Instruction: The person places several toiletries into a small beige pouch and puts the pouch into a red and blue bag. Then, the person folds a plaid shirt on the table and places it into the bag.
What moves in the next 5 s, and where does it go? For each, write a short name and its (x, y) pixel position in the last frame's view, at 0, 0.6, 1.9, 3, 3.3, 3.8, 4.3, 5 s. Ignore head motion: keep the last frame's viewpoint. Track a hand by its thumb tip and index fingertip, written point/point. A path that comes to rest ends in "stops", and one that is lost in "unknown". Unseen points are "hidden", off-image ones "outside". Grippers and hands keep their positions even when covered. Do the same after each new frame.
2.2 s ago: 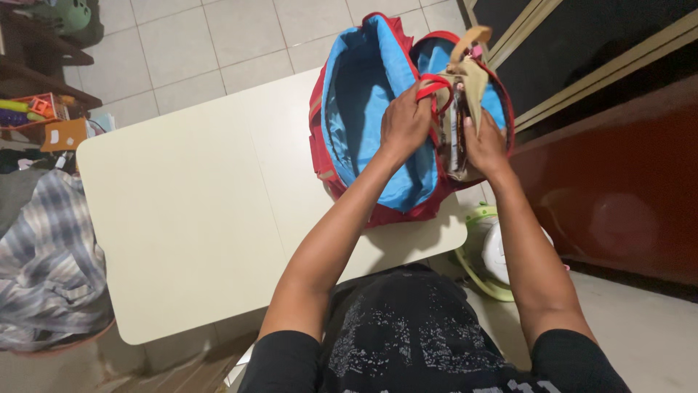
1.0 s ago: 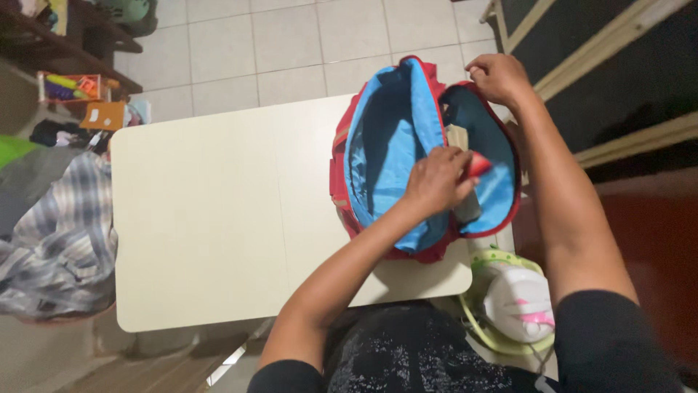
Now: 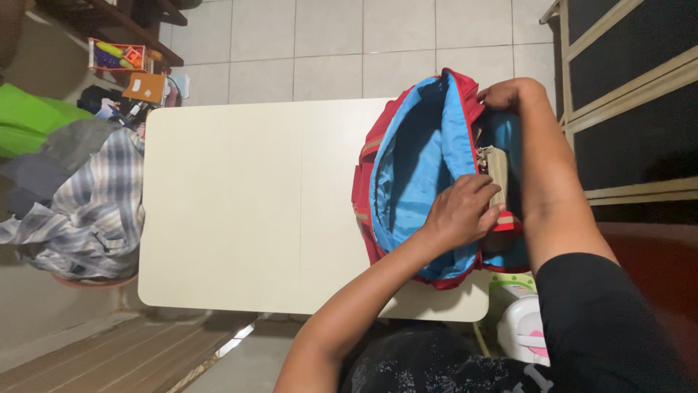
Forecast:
left hand: (501, 209)/(497, 190) (497, 207)/(494, 191) (477, 116)/(464, 134) (486, 122)/(470, 129) (489, 130)/(480, 93) (484, 165)/(496, 143) (521, 87)/(502, 96) (501, 125)/(488, 107)
right hand: (491, 108)/(473, 106) (492, 107)/(492, 107) (498, 135)/(494, 127) (503, 150)/(502, 147) (508, 141)/(509, 137) (504, 142)/(508, 134) (505, 155)/(506, 141) (512, 159)/(513, 148)

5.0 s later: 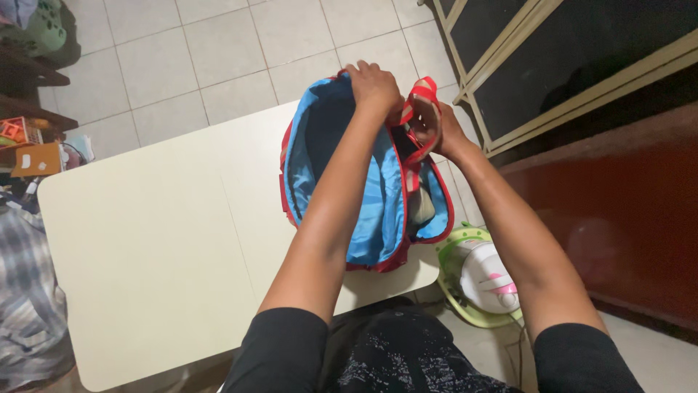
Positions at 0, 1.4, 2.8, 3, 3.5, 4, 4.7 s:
red bag with blue lining: (358, 172) (364, 162) (374, 152) (369, 159) (376, 153) (371, 145) (373, 168)
left hand: (396, 95)/(381, 82) (453, 147)/(438, 161) (437, 92)/(417, 65) (347, 118)/(310, 86) (293, 155)/(287, 154) (310, 160)/(300, 155) (225, 301)/(226, 304)
right hand: (413, 123)/(411, 112) (449, 192)/(443, 186) (455, 214)/(458, 204) (419, 179)/(442, 147) (458, 135)/(454, 118) (431, 128)/(447, 104) (322, 271)/(315, 261)

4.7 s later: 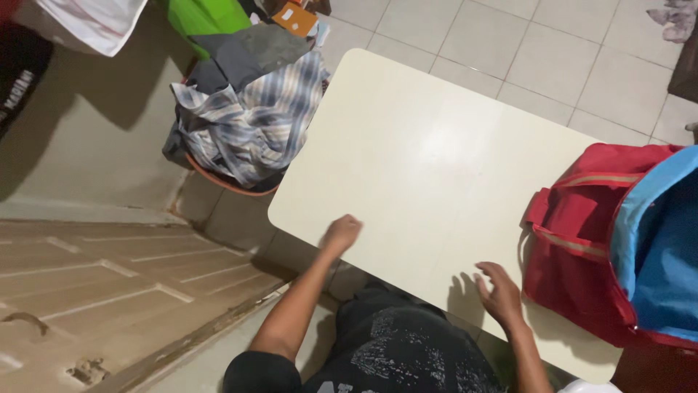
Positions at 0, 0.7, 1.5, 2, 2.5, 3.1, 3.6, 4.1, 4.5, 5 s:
plaid shirt: (253, 126) (252, 106) (281, 106) (396, 150) (449, 186) (426, 191) (444, 181) (416, 194) (407, 222) (410, 224)
left hand: (360, 224)/(355, 226) (243, 136)/(233, 135) (318, 141)/(317, 129) (312, 149)/(287, 114) (394, 241)/(391, 234) (396, 172)/(390, 176) (322, 156)/(325, 163) (374, 170)/(366, 155) (351, 192)/(342, 191) (428, 160)/(437, 141)
right hand: (476, 276)/(477, 264) (435, 240)/(434, 234) (303, 160)/(320, 116) (433, 126)/(453, 117) (528, 186)/(524, 190) (469, 224)/(470, 229) (532, 225)/(552, 229) (490, 232)/(497, 241) (508, 235)/(523, 227) (474, 211)/(483, 208)

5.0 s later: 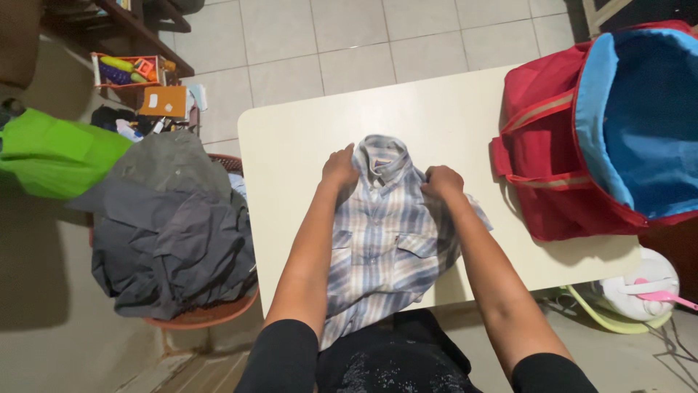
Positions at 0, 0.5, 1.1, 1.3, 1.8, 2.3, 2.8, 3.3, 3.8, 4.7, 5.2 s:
plaid shirt: (380, 235) (384, 187) (405, 129) (392, 145) (426, 257) (373, 204) (370, 199) (367, 201) (371, 222) (367, 205) (367, 202)
left hand: (355, 171)/(351, 149) (334, 145)/(329, 134) (228, 161)/(173, 129) (168, 147)/(139, 144) (199, 301)/(213, 280) (248, 81)/(214, 75) (289, 232)/(273, 223) (293, 259)/(284, 262) (278, 275)/(268, 270) (332, 104)/(318, 106) (320, 108)/(316, 102)
right hand: (424, 187)/(429, 178) (493, 88)/(507, 84) (627, 36)/(634, 38) (636, 58)/(642, 57) (664, 197)/(656, 187) (487, 35)/(513, 14) (437, 199)/(456, 186) (440, 211)/(455, 208) (455, 241)/(471, 234) (377, 121)/(365, 111) (369, 115)/(362, 108)

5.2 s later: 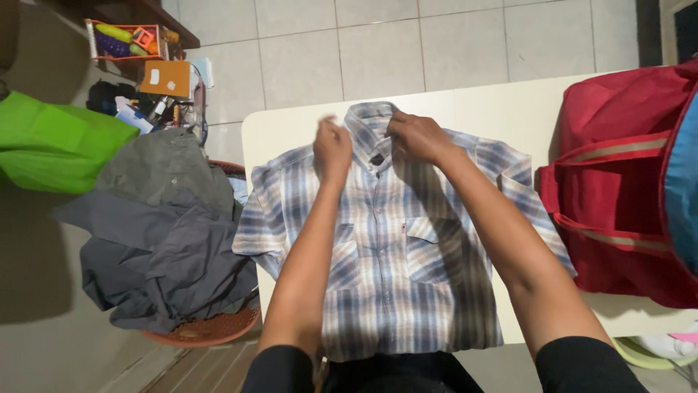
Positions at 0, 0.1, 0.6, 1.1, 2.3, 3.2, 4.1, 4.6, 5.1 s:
plaid shirt: (387, 240) (385, 239) (382, 239) (382, 239) (382, 239) (384, 242) (332, 253) outside (307, 277)
left hand: (340, 128)/(336, 118) (361, 153)/(358, 140) (311, 180)/(301, 154) (357, 236)/(348, 209) (257, 205)/(246, 192) (293, 173)/(283, 164) (116, 207)/(125, 204) outside outside
right hand: (398, 142)/(390, 132) (396, 142)/(389, 133) (418, 152)/(418, 139) (402, 233)/(403, 204) (475, 200)/(493, 175) (453, 154)/(459, 139) (444, 73)/(460, 73) unknown

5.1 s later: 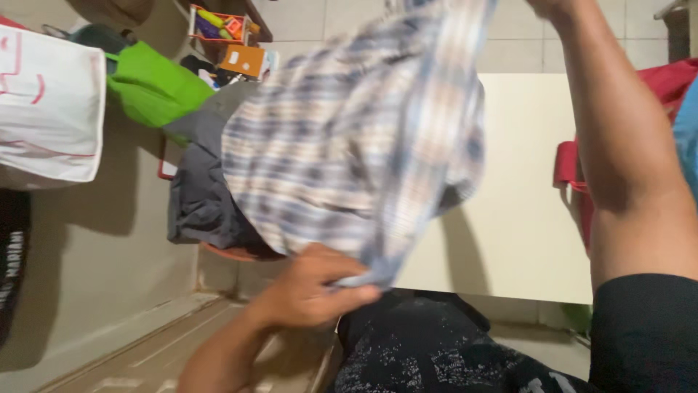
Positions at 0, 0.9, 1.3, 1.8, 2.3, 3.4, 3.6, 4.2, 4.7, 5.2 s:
plaid shirt: (354, 147) (412, 174) (424, 187) (417, 184) (409, 187) (400, 175) (403, 173) (408, 170) (408, 172) (417, 179)
left hand: (368, 296)/(368, 292) (440, 225)/(442, 221) (325, 113)/(317, 113) (326, 98)/(319, 100) (301, 127)/(287, 123) (315, 218)/(302, 203) (314, 219)/(300, 206) (302, 235)/(295, 250) (288, 247)/(290, 243) (309, 253)/(312, 260)
right hand: (518, 2)/(513, 12) (543, 91)/(548, 80) (535, 112)/(568, 104) (536, 104)/(538, 109) (515, 142)/(529, 125) (540, 200)/(537, 205) (550, 208)/(545, 212) (511, 242)/(522, 255) (522, 237)/(535, 240) (482, 281)/(484, 305)

